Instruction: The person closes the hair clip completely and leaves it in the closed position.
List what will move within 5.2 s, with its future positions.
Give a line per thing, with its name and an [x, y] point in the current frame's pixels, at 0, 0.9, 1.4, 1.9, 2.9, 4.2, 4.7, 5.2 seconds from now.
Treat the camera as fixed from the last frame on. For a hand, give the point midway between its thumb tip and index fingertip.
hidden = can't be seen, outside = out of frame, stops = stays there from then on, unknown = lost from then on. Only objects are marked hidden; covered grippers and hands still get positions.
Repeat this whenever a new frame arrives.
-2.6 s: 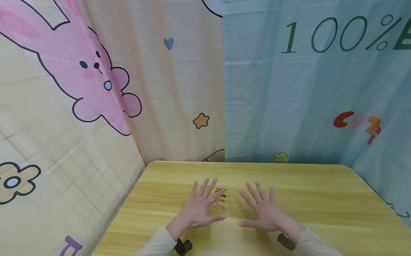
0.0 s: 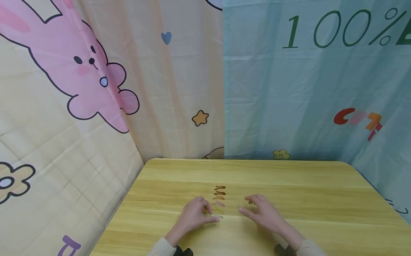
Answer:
white snap hair clip: [218, 217] [218, 217] [218, 217] [218, 217] [229, 216] [233, 212] [233, 210] [233, 209]
left hand: [213, 220] [212, 221] [213, 220] [213, 221] [225, 219] [228, 213] [229, 209] [230, 207]
right hand: [241, 206] [240, 206] [239, 207] [239, 207] [232, 214] [236, 213] [235, 211] [235, 209]

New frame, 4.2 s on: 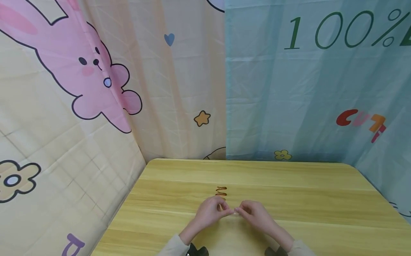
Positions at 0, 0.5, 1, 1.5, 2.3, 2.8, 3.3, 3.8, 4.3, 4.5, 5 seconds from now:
white snap hair clip: [234, 213] [234, 210] [234, 209] [233, 209] [230, 214] [228, 218] stops
left hand: [229, 213] [229, 210] [231, 208] [230, 209] [226, 214] [223, 218] stops
right hand: [237, 214] [236, 211] [236, 209] [235, 210] [233, 215] [231, 220] [229, 223] [229, 223] [232, 219] [232, 219] [230, 222]

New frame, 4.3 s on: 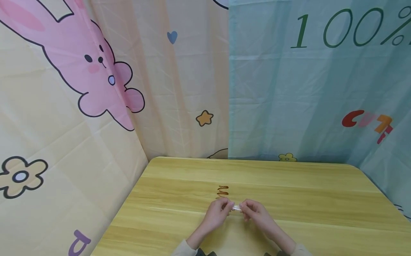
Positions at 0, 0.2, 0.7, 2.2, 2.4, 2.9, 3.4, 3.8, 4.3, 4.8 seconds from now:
white snap hair clip: [236, 208] [236, 208] [235, 210] [236, 209] [236, 210] [236, 211] [235, 212] [237, 214] [238, 214] [241, 217]
left hand: [233, 208] [233, 208] [231, 210] [232, 209] [233, 210] [231, 211] [232, 212] [232, 213] [229, 215] [225, 216]
right hand: [239, 210] [239, 210] [238, 213] [239, 213] [239, 214] [239, 216] [240, 214] [240, 215] [242, 215] [245, 217]

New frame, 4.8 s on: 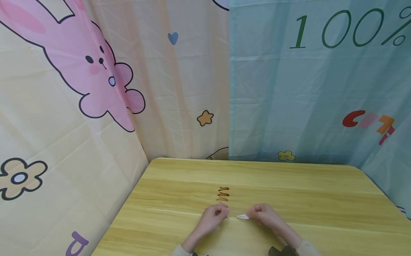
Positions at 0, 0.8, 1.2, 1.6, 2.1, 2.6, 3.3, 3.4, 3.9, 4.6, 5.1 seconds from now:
yellow snap hair clip: hidden hidden hidden hidden [223, 211] [223, 211] [223, 211] [223, 211] [225, 209] [226, 210] [228, 204]
left hand: [227, 216] [227, 215] [225, 212] [224, 209] [222, 209] [219, 211] [220, 213] [220, 213] [220, 211] [221, 207] [223, 200]

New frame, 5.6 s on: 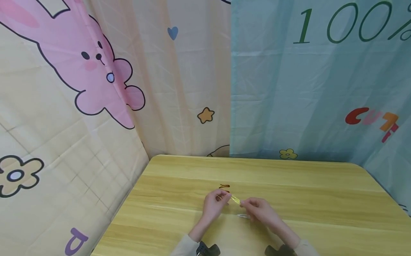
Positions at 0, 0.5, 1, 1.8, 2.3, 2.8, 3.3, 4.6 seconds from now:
left hand: [229, 197] [232, 198] [233, 203] [233, 204] [234, 206] stops

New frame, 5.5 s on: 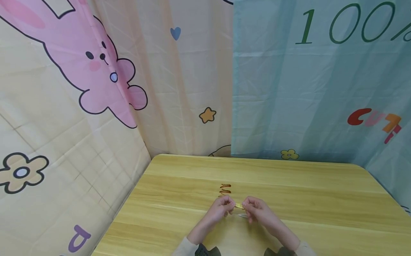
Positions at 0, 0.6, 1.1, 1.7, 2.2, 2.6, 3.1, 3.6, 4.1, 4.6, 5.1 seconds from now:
left hand: [234, 206] [235, 206] [234, 206] [232, 205] [233, 205] [233, 205] [234, 207] [231, 206] [228, 204] stops
right hand: [242, 209] [242, 208] [241, 208] [241, 207] [242, 206] [243, 206] [244, 207] [245, 207] [247, 207] [248, 208] [250, 209]

